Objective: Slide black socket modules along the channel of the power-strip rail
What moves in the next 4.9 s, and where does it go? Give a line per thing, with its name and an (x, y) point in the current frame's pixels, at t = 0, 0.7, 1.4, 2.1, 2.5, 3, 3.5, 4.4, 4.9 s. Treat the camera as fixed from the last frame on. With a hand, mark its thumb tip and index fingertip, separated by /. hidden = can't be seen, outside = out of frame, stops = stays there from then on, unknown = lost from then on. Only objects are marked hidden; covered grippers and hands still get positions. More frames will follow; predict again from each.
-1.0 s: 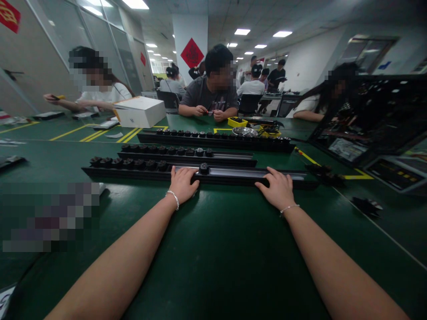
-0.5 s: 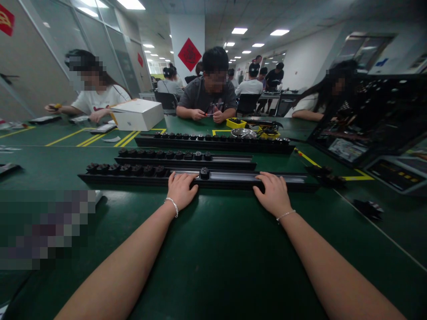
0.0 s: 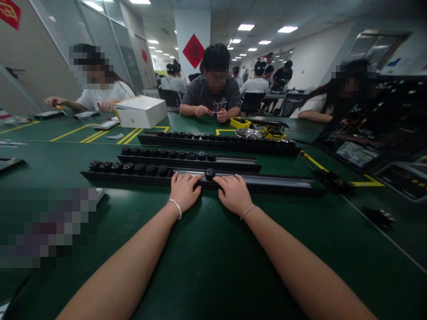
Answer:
black socket module: (209, 173) (212, 173) (215, 174) (217, 173) (217, 174) (219, 174) (221, 173) (223, 174) (226, 174)
right hand: (221, 189)/(214, 179) (223, 189)/(216, 180) (225, 189)/(218, 180) (227, 189)/(221, 180) (227, 188)/(221, 180) (228, 188)/(222, 180) (229, 188)/(223, 180) (230, 187)/(225, 181) (231, 187)/(228, 181)

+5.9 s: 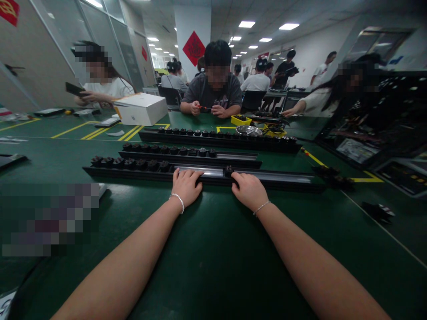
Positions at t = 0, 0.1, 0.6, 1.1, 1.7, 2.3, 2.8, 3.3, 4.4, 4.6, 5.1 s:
black socket module: (229, 170) (230, 170) (231, 170) (232, 170) (235, 170) (236, 170) (237, 170) (238, 170) (241, 172) (242, 172) (246, 172)
right hand: (234, 183)/(231, 178) (235, 183)/(232, 178) (239, 185)/(234, 176) (239, 184)/(235, 177) (241, 184)/(237, 177) (242, 184)/(239, 178) (243, 183)/(240, 178) (244, 183)/(241, 179) (246, 183)/(245, 178) (246, 182)/(245, 178) (243, 175)/(249, 168)

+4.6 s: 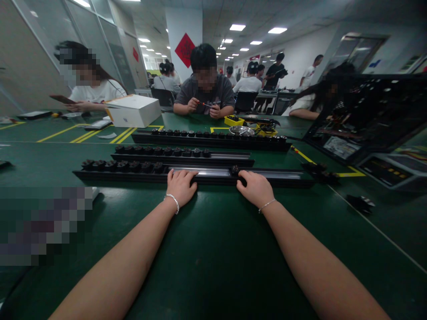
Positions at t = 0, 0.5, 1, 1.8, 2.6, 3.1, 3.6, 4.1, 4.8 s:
black socket module: (235, 171) (239, 171) (240, 170) (243, 171) (245, 171) (246, 171) (243, 171) (245, 171) (247, 171)
right hand: (239, 181)/(238, 177) (236, 174)/(242, 167) (235, 172)/(237, 169) (239, 171)/(242, 168) (242, 171)/(244, 169) (241, 172)/(244, 169) (238, 171)/(241, 168) (241, 171)/(243, 168) (243, 171)/(245, 168)

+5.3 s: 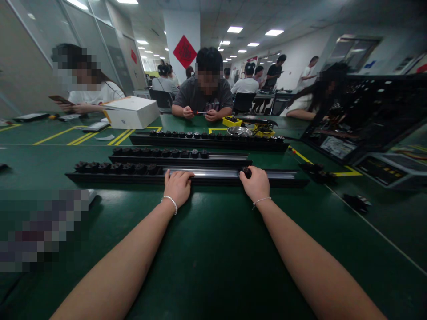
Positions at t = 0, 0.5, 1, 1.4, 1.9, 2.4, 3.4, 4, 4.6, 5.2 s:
black socket module: (246, 172) (248, 172) (249, 171) (250, 171) (252, 171) (254, 172) (257, 172) (259, 172) (260, 172) (265, 172)
right hand: (242, 172)/(245, 170) (244, 172)/(246, 170) (244, 172)/(246, 171) (246, 172)/(247, 172) (248, 172)/(249, 172) (250, 172)/(251, 172) (252, 172)/(254, 172) (254, 172)/(256, 171) (257, 172)/(258, 171) (261, 171)/(264, 172)

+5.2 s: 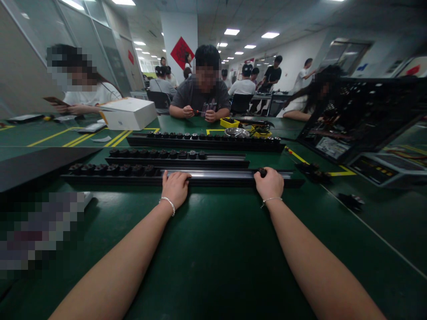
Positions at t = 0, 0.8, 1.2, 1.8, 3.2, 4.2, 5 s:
black socket module: (262, 172) (268, 172) (269, 172) (270, 172) (275, 173) (283, 173) (289, 172)
right hand: (258, 172)/(261, 172) (263, 172)/(266, 171) (264, 172)/(267, 171) (266, 172)/(269, 171) (270, 173)/(273, 172) (276, 173)/(280, 170) (282, 174)/(288, 169)

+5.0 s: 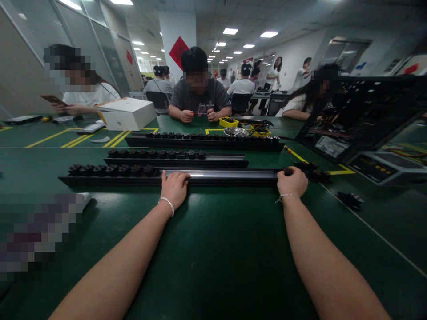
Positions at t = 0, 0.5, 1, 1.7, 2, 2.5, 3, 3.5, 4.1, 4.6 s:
black socket module: (288, 172) (291, 172) (293, 172) (299, 173) (301, 172) (302, 172) (306, 172) (312, 171) (323, 169) (333, 168)
right hand: (282, 173)/(287, 168) (285, 173)/(290, 169) (287, 173)/(292, 169) (293, 173)/(299, 169) (294, 173)/(300, 169) (297, 172)/(302, 168) (299, 172)/(303, 168) (305, 170)/(308, 167) (292, 165)/(296, 164) (330, 168)/(326, 164)

